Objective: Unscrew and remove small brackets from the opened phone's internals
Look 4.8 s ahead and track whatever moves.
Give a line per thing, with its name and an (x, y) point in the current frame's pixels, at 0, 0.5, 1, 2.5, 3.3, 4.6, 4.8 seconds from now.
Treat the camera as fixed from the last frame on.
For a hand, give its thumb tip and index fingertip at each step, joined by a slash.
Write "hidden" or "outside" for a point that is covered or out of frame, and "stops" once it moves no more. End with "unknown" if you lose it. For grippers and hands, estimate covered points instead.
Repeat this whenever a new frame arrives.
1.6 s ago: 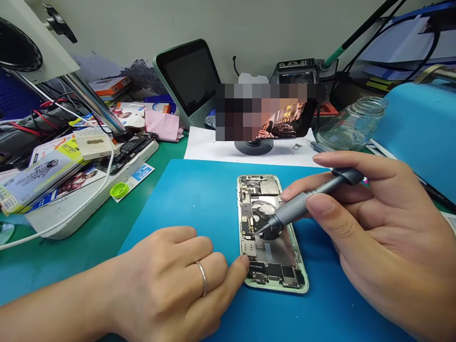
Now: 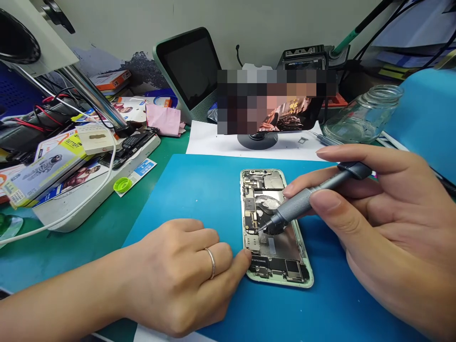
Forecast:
gray precision screwdriver: (316, 194) (315, 194) (314, 194) (305, 196) stops
left hand: (229, 275)/(251, 256) (229, 273)/(248, 255) (231, 272)/(251, 254) (237, 249)/(243, 242) (253, 244)/(262, 242) (243, 239)/(258, 247) (243, 239)/(255, 243)
right hand: (311, 187)/(318, 153) (307, 189)/(317, 153) (305, 189)/(313, 153) (303, 187)/(307, 156) (308, 187)/(312, 154) (307, 192)/(311, 157) (303, 191)/(310, 156)

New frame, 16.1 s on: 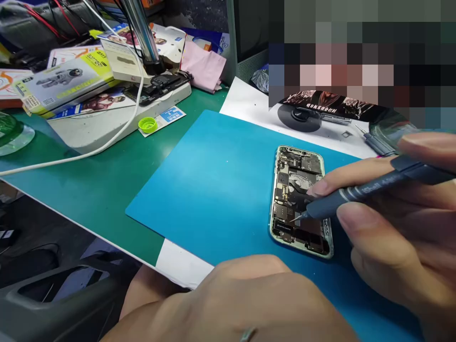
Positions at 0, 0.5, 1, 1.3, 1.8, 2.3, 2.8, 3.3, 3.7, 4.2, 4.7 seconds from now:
gray precision screwdriver: (374, 188) (373, 187) (374, 183) (367, 193) (355, 198) (344, 197) (342, 199) (349, 214) (345, 206) (347, 201) (341, 203)

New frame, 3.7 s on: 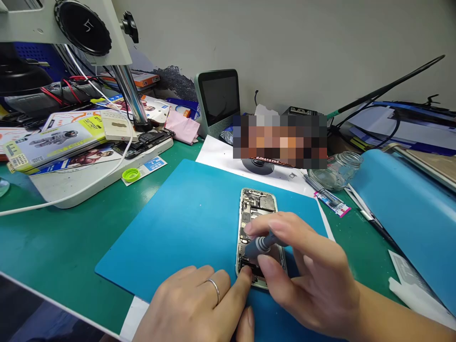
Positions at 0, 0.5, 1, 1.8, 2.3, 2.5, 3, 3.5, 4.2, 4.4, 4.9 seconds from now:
gray precision screwdriver: (264, 243) (265, 239) (262, 241) (267, 235) (275, 247) (276, 249) (282, 225) (269, 229) (271, 228) (267, 227) (267, 226)
left hand: (232, 291)/(250, 275) (232, 289)/(250, 276) (237, 288)/(253, 271) (236, 288)/(250, 272) (226, 266)/(234, 258) (223, 263)/(234, 264) (194, 236)/(200, 242) (192, 226)/(197, 228) (199, 239)/(206, 231) (214, 249)/(223, 243) (232, 259)/(242, 253)
right hand: (265, 256)/(269, 224) (264, 258)/(272, 221) (267, 256)/(269, 212) (264, 245)/(272, 208) (267, 257)/(277, 215) (264, 263)/(282, 218) (272, 233)/(290, 188) (262, 237)/(270, 198) (260, 241)/(271, 199) stops

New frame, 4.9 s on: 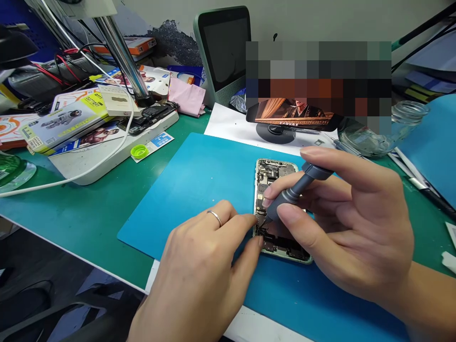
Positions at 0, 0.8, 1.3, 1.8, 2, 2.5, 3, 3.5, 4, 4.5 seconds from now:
gray precision screwdriver: (296, 192) (308, 200) (309, 198) (311, 190) (309, 189) (311, 185) (300, 182) (292, 184) (289, 184) (283, 187)
small silver metal bracket: hidden hidden hidden (210, 206) (188, 194) (196, 198) stops
left hand: (250, 230)/(261, 225) (248, 234)/(256, 247) (248, 231)/(256, 245) (205, 206)/(208, 211) (186, 193)/(188, 201) (194, 194)/(195, 200) (239, 237)/(253, 231) (247, 244)/(268, 234) (250, 243)/(269, 234) (260, 258)/(270, 274)
right hand: (281, 209)/(302, 152) (296, 215)/(324, 153) (298, 211)/(325, 151) (295, 204)/(319, 143) (293, 207)/(315, 144) (295, 198)/(322, 142) (288, 200)/(315, 141) (283, 203)/(302, 149) (279, 204)/(299, 149) (276, 207)/(297, 157)

